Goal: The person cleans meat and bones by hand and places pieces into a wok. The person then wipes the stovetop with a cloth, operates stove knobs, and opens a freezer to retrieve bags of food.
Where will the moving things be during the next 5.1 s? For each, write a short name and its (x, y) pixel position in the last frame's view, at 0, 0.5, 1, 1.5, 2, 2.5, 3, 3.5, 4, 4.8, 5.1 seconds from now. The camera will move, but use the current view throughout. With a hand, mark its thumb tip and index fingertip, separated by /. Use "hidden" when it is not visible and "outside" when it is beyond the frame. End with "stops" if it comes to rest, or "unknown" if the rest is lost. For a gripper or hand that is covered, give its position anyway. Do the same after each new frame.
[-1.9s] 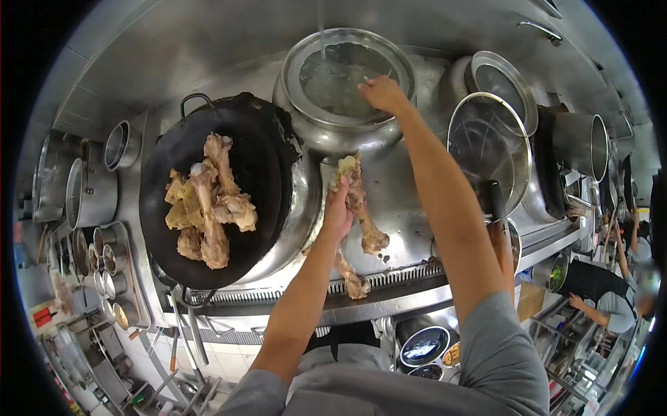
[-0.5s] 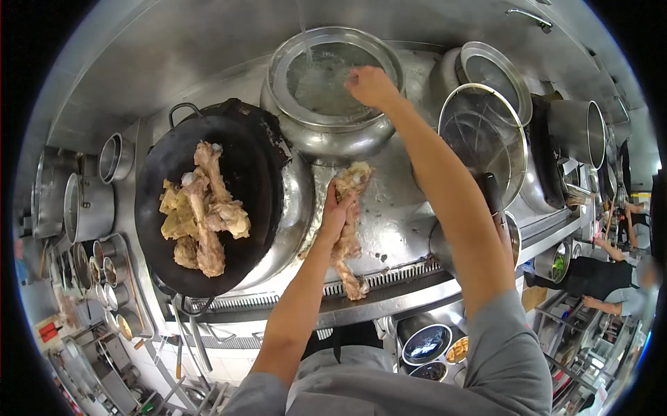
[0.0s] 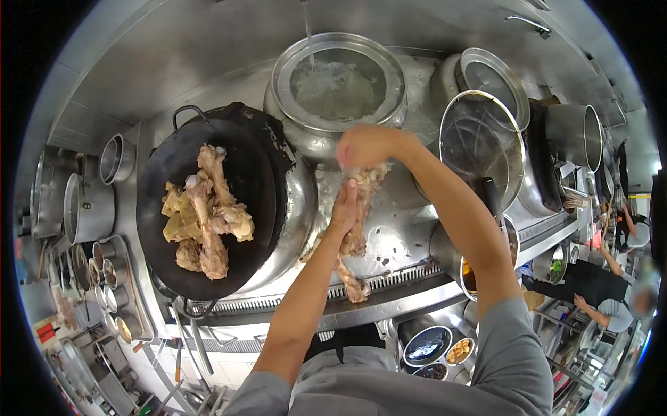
long meaty bone: (357, 208) (350, 206) (353, 205) (347, 205) (351, 205) (347, 207) (351, 204) (386, 207) (379, 195) (367, 190) (380, 221)
left hand: (361, 185)/(354, 178) (353, 189)/(354, 189) (356, 195)/(348, 173) (338, 188)/(349, 177) (349, 195)/(352, 176) (349, 188)/(354, 184) (353, 193)/(354, 184) (379, 182)/(367, 189) (373, 119)/(360, 137) (382, 176)/(375, 175) (345, 204)/(345, 202)
right hand: (350, 163)/(346, 162) (340, 112)/(342, 126) (366, 177)/(376, 169) (336, 106)/(343, 120) (365, 125)/(363, 119) (348, 159)/(361, 167) (357, 223)/(360, 216) (377, 222)/(381, 215) (379, 207)/(391, 195) (368, 203)/(378, 192) (391, 220)/(366, 221)

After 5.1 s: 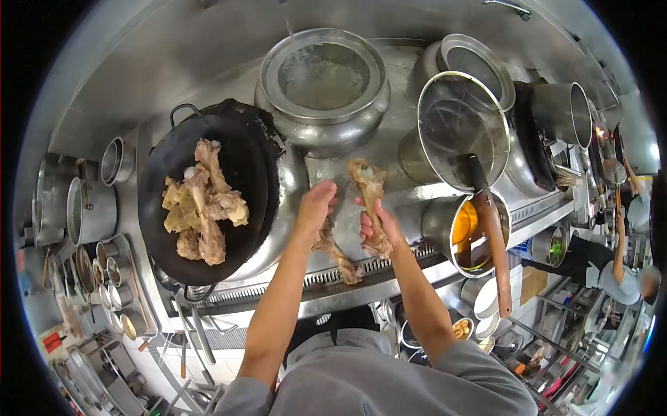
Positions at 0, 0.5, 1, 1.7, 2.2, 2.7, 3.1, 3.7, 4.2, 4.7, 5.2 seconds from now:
long meaty bone: (372, 206) (336, 174) (195, 163) stops
long meaty bone: (339, 257) (339, 257) (330, 249) (337, 200) (339, 198) (339, 193) (352, 203) (340, 195) (345, 185) (326, 195) (330, 187)
left hand: (334, 186)/(334, 185) (326, 266)/(321, 262) (339, 241)/(323, 244) (332, 177)/(345, 184) (350, 204)/(337, 195) (350, 198)/(330, 182) (346, 186)/(341, 169) (351, 179)/(341, 172) (340, 168)/(348, 164) (337, 195)/(329, 176) (341, 185)/(341, 161)
right hand: (379, 198)/(355, 202) (308, 188)/(301, 181) (237, 132)/(247, 119) (311, 161)/(315, 169) (319, 91)/(322, 102) (348, 188)/(348, 165) (361, 190)/(354, 164) (323, 95)/(341, 79) (319, 198)/(324, 200) (335, 94)/(338, 84) (355, 173)/(353, 175)

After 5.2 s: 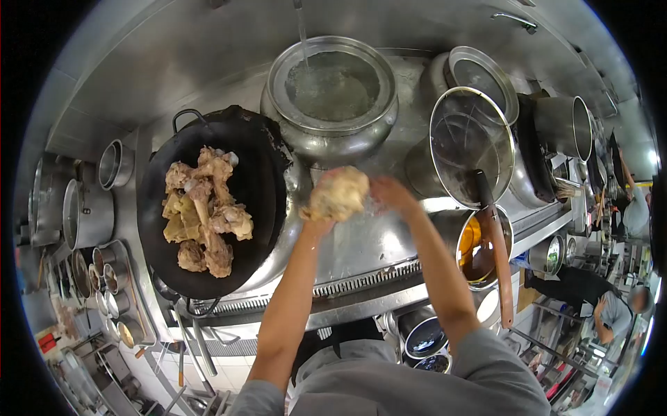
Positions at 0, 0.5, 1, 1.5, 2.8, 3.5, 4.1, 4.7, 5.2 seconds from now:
long meaty bone: (336, 200) (366, 217) (367, 190) (366, 186) (198, 176) (198, 176) (198, 176) (198, 176) hidden
left hand: (351, 201)/(350, 176) (357, 234)/(367, 223) (372, 122)/(360, 134) (341, 105)/(329, 103) (292, 346)/(286, 323) (277, 389)/(268, 371) outside/(301, 412) (291, 412)/(291, 407) outside/(279, 412)
right hand: (363, 187)/(361, 188) (360, 203)/(354, 193) (368, 161)/(366, 158) (365, 167)/(365, 164) (263, 139)/(255, 121) (298, 61)/(303, 60) (325, 136)/(336, 139) (307, 153)/(311, 166) (366, 236)/(361, 225)

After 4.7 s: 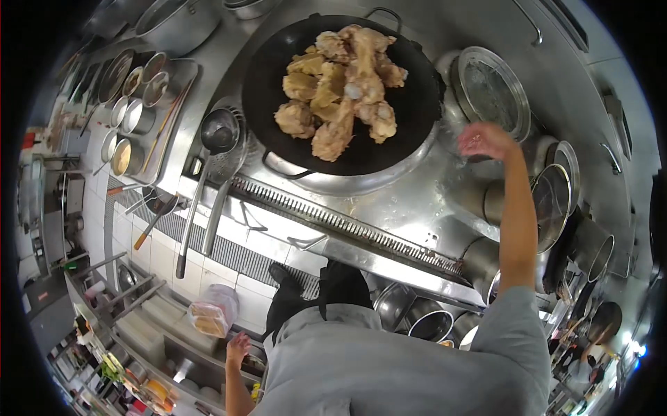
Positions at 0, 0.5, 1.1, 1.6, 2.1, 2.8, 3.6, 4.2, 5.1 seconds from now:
green cloth: hidden hidden (84, 105) (84, 105) (84, 105) (84, 105) (84, 105) (84, 105) (84, 91)
left hand: (244, 339)/(244, 334) (219, 337)/(220, 332) (180, 334)/(180, 330) (188, 345)/(189, 346) (120, 296)/(122, 294) (92, 264)/(95, 263) (66, 220)/(69, 220) (68, 220)/(71, 221) (53, 137)/(56, 135)
right hand: (469, 125)/(462, 135) (463, 212)/(465, 202) (109, 216)/(102, 208) (74, 253)/(70, 254) (85, 216)/(84, 212) (95, 139)/(99, 136) (97, 116)/(100, 117) (92, 121)/(96, 122) (81, 91)/(86, 87)

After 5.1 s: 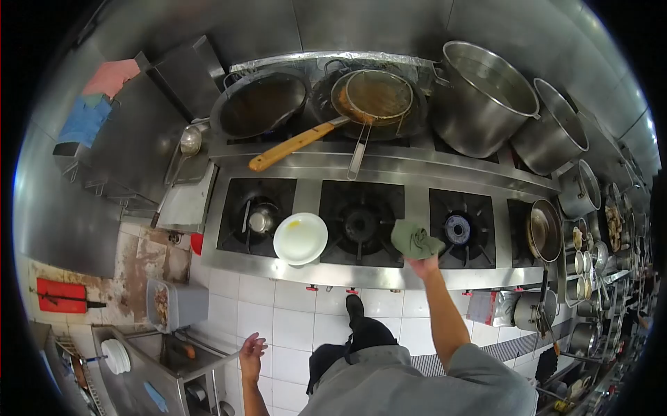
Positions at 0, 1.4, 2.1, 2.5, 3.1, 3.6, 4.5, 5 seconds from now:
green cloth: (416, 240) (408, 154) (387, 166) (411, 171) (410, 160) (407, 145) (388, 159) (349, 167)
wire mesh skimmer: (377, 95) (409, 72) (400, 84) (395, 102) (401, 86) (393, 77) (394, 80) (379, 91)
batch of fried rolls: hidden (341, 85) (337, 80) (337, 81) (341, 79) (342, 79) (334, 83) (349, 95)
left hand: (260, 342)/(258, 335) (303, 150)/(304, 151) (296, 148)/(297, 148) (296, 142)/(299, 143) (287, 140)/(293, 141) (290, 137)/(297, 138) (292, 137)/(298, 138) (292, 137)/(304, 144)
right hand: (418, 240)/(410, 232) (405, 154)/(419, 147) (389, 160)/(394, 158) (412, 163)/(408, 167) (409, 154)/(407, 153) (409, 153)/(415, 143) (390, 153)/(390, 152) (352, 156)/(348, 159)

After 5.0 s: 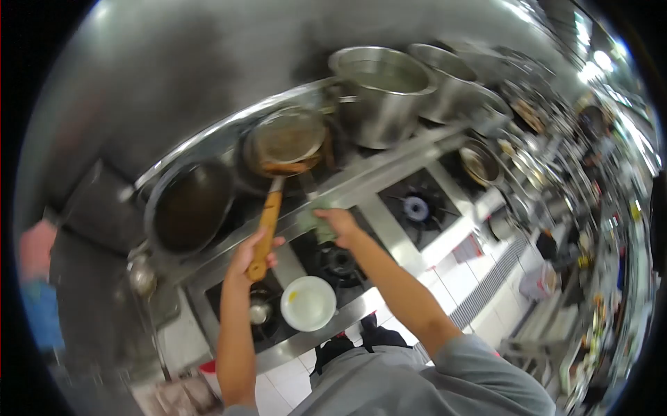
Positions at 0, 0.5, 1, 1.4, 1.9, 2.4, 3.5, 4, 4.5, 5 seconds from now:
green cloth: (318, 222) (403, 265) (430, 247) (444, 247) (466, 209) (397, 170) (413, 153) (401, 249) stops
brass stove knob: hidden hidden (402, 285) (402, 285) (402, 285) (402, 285) (402, 285) (402, 285) (406, 284) (417, 297)
left hand: (262, 228)/(272, 226) (234, 258)/(253, 258) (356, 313)/(338, 292) (448, 271)/(451, 258) (468, 220)/(470, 214) (400, 176)/(399, 172) (423, 159)/(421, 153) (415, 269)/(415, 255) (405, 284)/(397, 283) (412, 352)/(411, 338)
right hand: (316, 211)/(312, 215) (413, 261)/(406, 260) (429, 266)/(438, 261) (466, 326)/(468, 323) (464, 370)/(464, 372) (473, 329)/(472, 331) (481, 335)/(480, 337) (465, 361)/(462, 363) outside outside

